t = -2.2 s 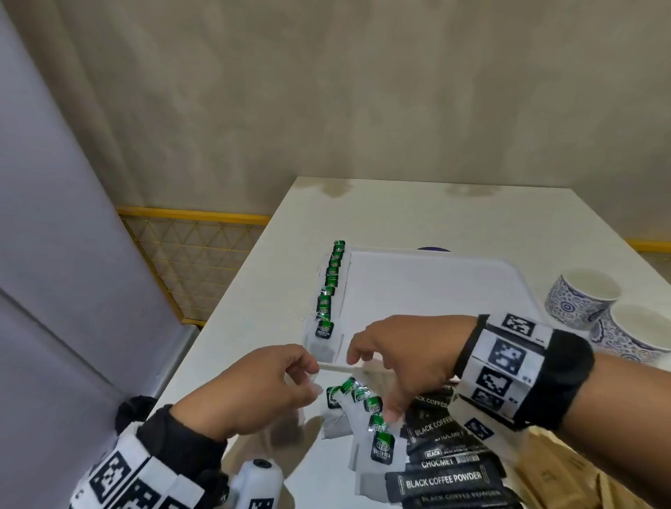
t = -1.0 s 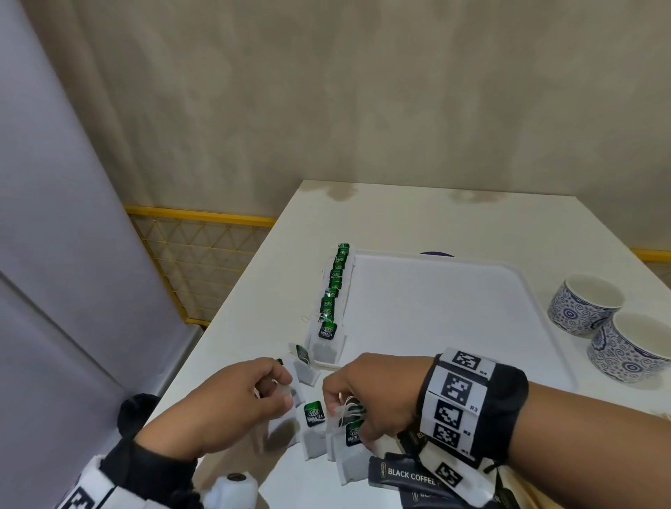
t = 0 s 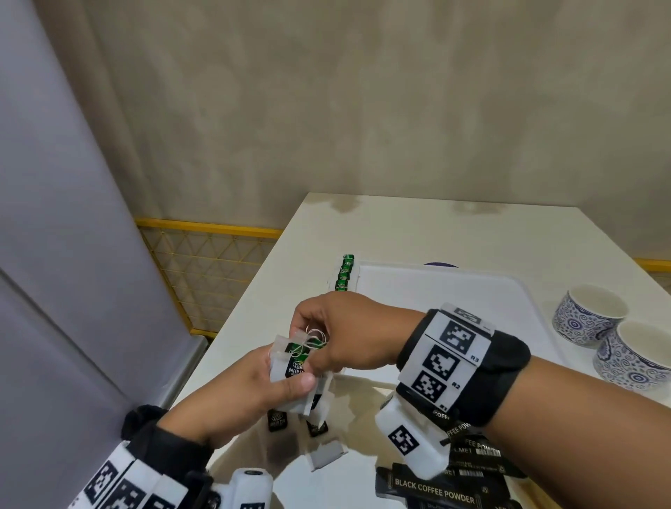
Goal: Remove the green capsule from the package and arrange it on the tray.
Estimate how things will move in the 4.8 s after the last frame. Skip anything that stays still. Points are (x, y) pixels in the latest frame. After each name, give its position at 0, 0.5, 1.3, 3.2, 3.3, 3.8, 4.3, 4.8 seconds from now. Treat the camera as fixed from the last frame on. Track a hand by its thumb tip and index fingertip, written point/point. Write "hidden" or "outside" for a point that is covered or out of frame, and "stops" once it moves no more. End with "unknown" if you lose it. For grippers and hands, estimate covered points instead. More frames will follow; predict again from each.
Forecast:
bunch of green-tagged tea bags: (296, 369) (259, 341) (273, 329) (297, 298) (302, 299) (305, 267) (299, 282) (300, 282)
green-tagged tea bag: (322, 433) (316, 437) (368, 314) (371, 265) (371, 264) (372, 253) stops
green-tagged tea bag: hidden hidden hidden hidden hidden (333, 283) (374, 272) (369, 270)
left hand: (317, 374)/(327, 364) (280, 334)/(289, 324) (285, 322)/(296, 308) (325, 294)/(317, 291) (320, 292)/(326, 285) (317, 259)/(332, 262) (310, 276)/(311, 284) (314, 278)/(319, 286)
right hand: (305, 366)/(293, 342) (319, 442)/(321, 404) (369, 323)/(367, 306) (380, 256)/(379, 250) (381, 250)/(381, 249) (338, 293)/(352, 284) (380, 267)/(388, 280) (373, 274)/(383, 271)

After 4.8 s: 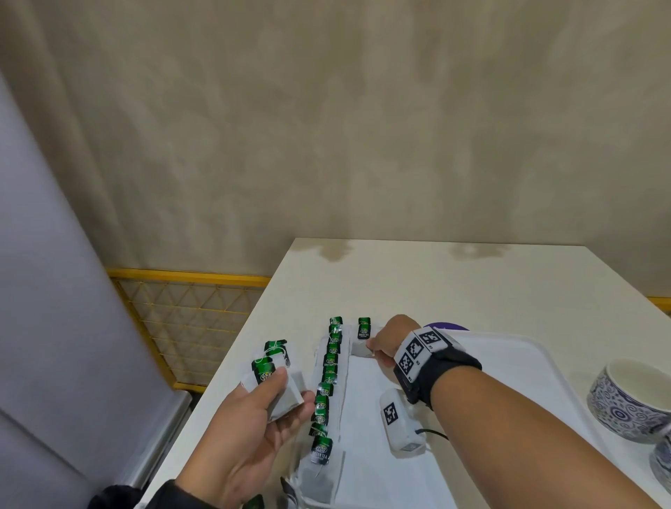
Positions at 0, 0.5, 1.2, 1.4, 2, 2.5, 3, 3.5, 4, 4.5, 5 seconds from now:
bunch of green-tagged tea bags: (275, 378) (291, 377) (284, 375) (284, 380) (275, 377) (273, 381) (272, 382) (283, 383) (294, 387) (276, 387) (276, 391)
green-tagged tea bag: hidden hidden (310, 359) (311, 360) (315, 361) (371, 353) (363, 349) (362, 349) (363, 346) (364, 343) (364, 339)
green-tagged tea bag: hidden hidden hidden hidden hidden hidden hidden hidden (325, 355) (341, 360) (364, 355)
left hand: (292, 372)/(299, 380) (304, 372)/(311, 359) (295, 367)/(296, 339) (294, 362)/(298, 339) (285, 365)/(287, 343) (282, 377)/(267, 356) (280, 376)/(264, 356) (293, 378)/(288, 353) (304, 380)/(310, 353) (286, 381)/(282, 355) (288, 386)/(271, 355)
right hand: (368, 344)/(379, 341) (323, 346)/(326, 354) (316, 357)/(331, 352) (317, 358)/(333, 352) (326, 364)/(332, 349) (380, 357)/(385, 348) (373, 348)/(380, 351) (360, 339)/(370, 342) (328, 354)/(340, 353) (349, 361)/(357, 361) (374, 355)/(379, 350)

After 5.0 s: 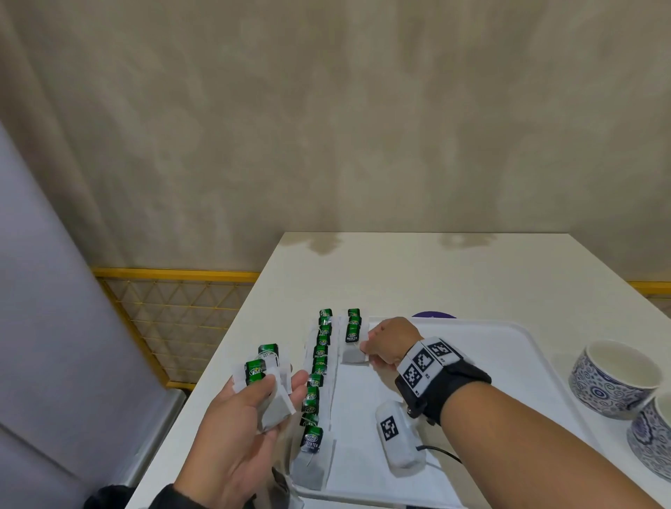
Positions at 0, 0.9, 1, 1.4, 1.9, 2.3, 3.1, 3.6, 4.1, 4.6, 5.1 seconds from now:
bunch of green-tagged tea bags: (265, 383) (289, 382) (295, 385) (287, 390) (265, 385) (268, 387) (281, 396) hidden hidden hidden hidden
green-tagged tea bag: hidden (301, 356) (310, 359) (336, 360) (349, 360) (351, 357) (351, 350) (351, 346) (351, 346) hidden hidden
green-tagged tea bag: hidden hidden hidden (301, 377) (270, 368) (273, 368) (312, 363) (352, 381) (353, 370) hidden hidden
green-tagged tea bag: hidden hidden hidden hidden hidden hidden (281, 396) (278, 406) (280, 411) (309, 401) (350, 378)
left hand: (277, 378)/(259, 348) (302, 375)/(306, 351) (306, 378)/(315, 355) (289, 381)/(292, 362) (270, 377)/(262, 354) (272, 378)/(266, 356) (287, 374)/(291, 363) (281, 402)/(280, 369) (282, 407)/(279, 376) (301, 395)/(289, 366) (256, 401)/(250, 376)
right hand: (363, 345)/(368, 340) (304, 362)/(312, 369) (310, 366)/(321, 370) (341, 357)/(351, 360) (360, 353)/(368, 364) (364, 354)/(377, 361) (324, 355)/(330, 361) (364, 369)/(364, 369) (370, 363)/(375, 361) (314, 405)/(330, 406) (359, 382)/(364, 396)

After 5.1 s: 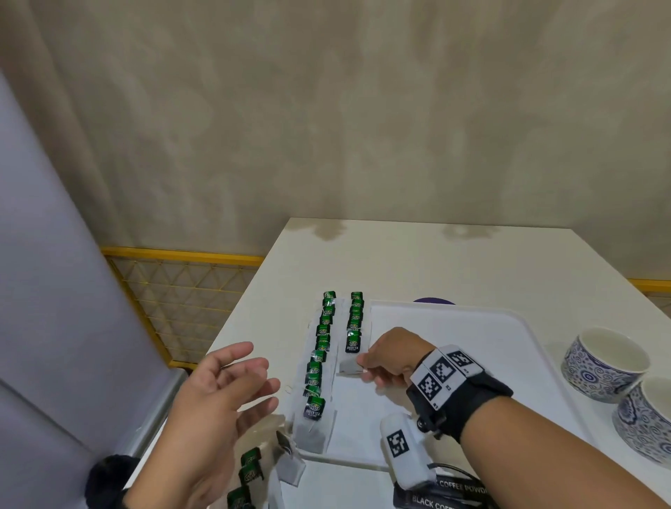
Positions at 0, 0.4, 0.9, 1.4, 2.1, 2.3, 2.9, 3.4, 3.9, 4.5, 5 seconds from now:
green-tagged tea bag: (289, 459) (289, 459) (282, 460) (281, 458) (305, 478) (291, 489) (319, 431) (365, 375) (353, 369) hidden hidden
small bunch of green-tagged tea bags: (252, 481) (252, 481) outside outside outside (235, 504) (266, 431) (266, 414) (263, 405) (276, 399) (269, 382)
left hand: (265, 368)/(259, 345) (237, 372)/(232, 348) outside/(233, 437) outside/(249, 473) (260, 508)/(246, 497) (250, 501)/(242, 474) (307, 436)/(308, 391) (287, 405)/(290, 392) (285, 406)/(285, 379) (289, 410)/(292, 370) (295, 388)/(297, 363)
right hand: (360, 359)/(365, 371) (360, 365)/(369, 377) (286, 455)/(289, 415) (290, 436)/(302, 431) (299, 453)/(298, 452) (295, 460)/(299, 464) (317, 400)/(321, 403) (373, 369)/(375, 371) (366, 365)/(378, 376) (306, 386)/(315, 384) (313, 422)/(325, 391)

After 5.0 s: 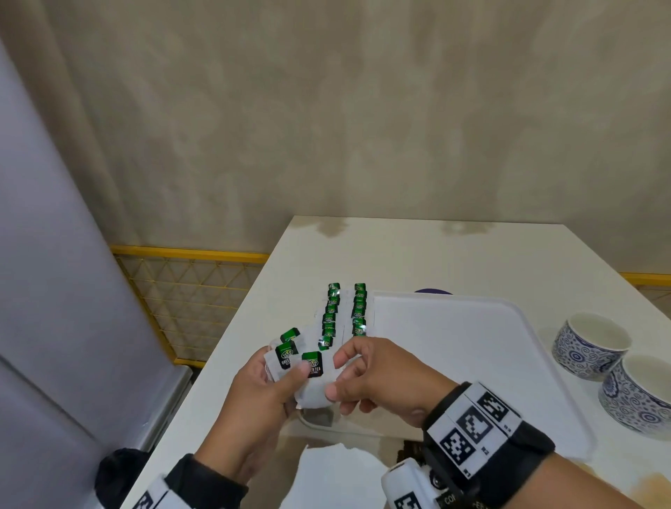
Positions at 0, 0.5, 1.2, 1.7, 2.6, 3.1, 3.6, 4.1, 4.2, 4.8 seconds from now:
small bunch of green-tagged tea bags: (285, 357) (276, 365) (285, 366) (294, 365) (298, 361) (286, 362) (278, 361) (281, 362) (280, 362) (290, 372)
green-tagged tea bag: (316, 379) (360, 362) (358, 361) hidden hidden hidden hidden hidden hidden hidden
green-tagged tea bag: hidden hidden hidden (305, 367) (313, 367) (334, 383) (357, 365) (357, 376) (357, 376) hidden
green-tagged tea bag: hidden hidden hidden hidden hidden (296, 358) (287, 358) (291, 360) (289, 360) (319, 374)
green-tagged tea bag: hidden hidden hidden hidden hidden (268, 369) (258, 368) (261, 368) (260, 368) (284, 372)
left hand: (307, 364)/(308, 343) (280, 363)/(286, 349) (289, 370)/(294, 349) (305, 370)/(294, 350) (317, 369)/(300, 348) (292, 369)/(290, 356) (284, 368)/(277, 350) (288, 370)/(283, 352) (286, 370)/(281, 352) (311, 379)/(299, 359)
right hand: (325, 393)/(334, 367) (370, 367)/(372, 377) (374, 371)/(379, 375) (319, 371)/(339, 375) (320, 370)/(335, 370) (351, 384)/(356, 374) (370, 373)/(375, 366) (372, 380)/(378, 361) (372, 380)/(377, 361) (326, 370)/(339, 380)

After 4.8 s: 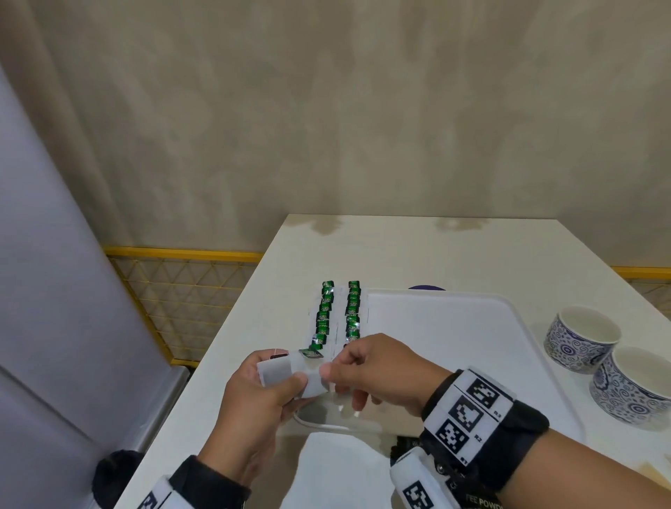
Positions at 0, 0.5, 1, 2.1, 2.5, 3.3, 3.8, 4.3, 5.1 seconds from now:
green-tagged tea bag: (311, 372) (349, 388) (367, 366) (380, 354) (362, 385) (351, 388) (347, 406) stops
green-tagged tea bag: (275, 370) (325, 372) (325, 372) (324, 344) (291, 356) (302, 370) (321, 382) (326, 394) (327, 390)
left hand: (304, 377)/(292, 357) (289, 373)/(290, 367) (313, 369)/(320, 344) (334, 349)/(314, 347) (290, 349)/(291, 358) (291, 368)/(298, 368) (309, 384)/(323, 362) (322, 400)/(331, 379) (301, 358)/(314, 345)
right hand: (318, 368)/(332, 378) (359, 391)/(371, 390) (380, 372)/(390, 373) (392, 359)/(397, 355) (382, 392)/(380, 392) (373, 395)/(375, 394) (329, 373)/(328, 372) (337, 371)/(337, 370) (339, 359)/(339, 369)

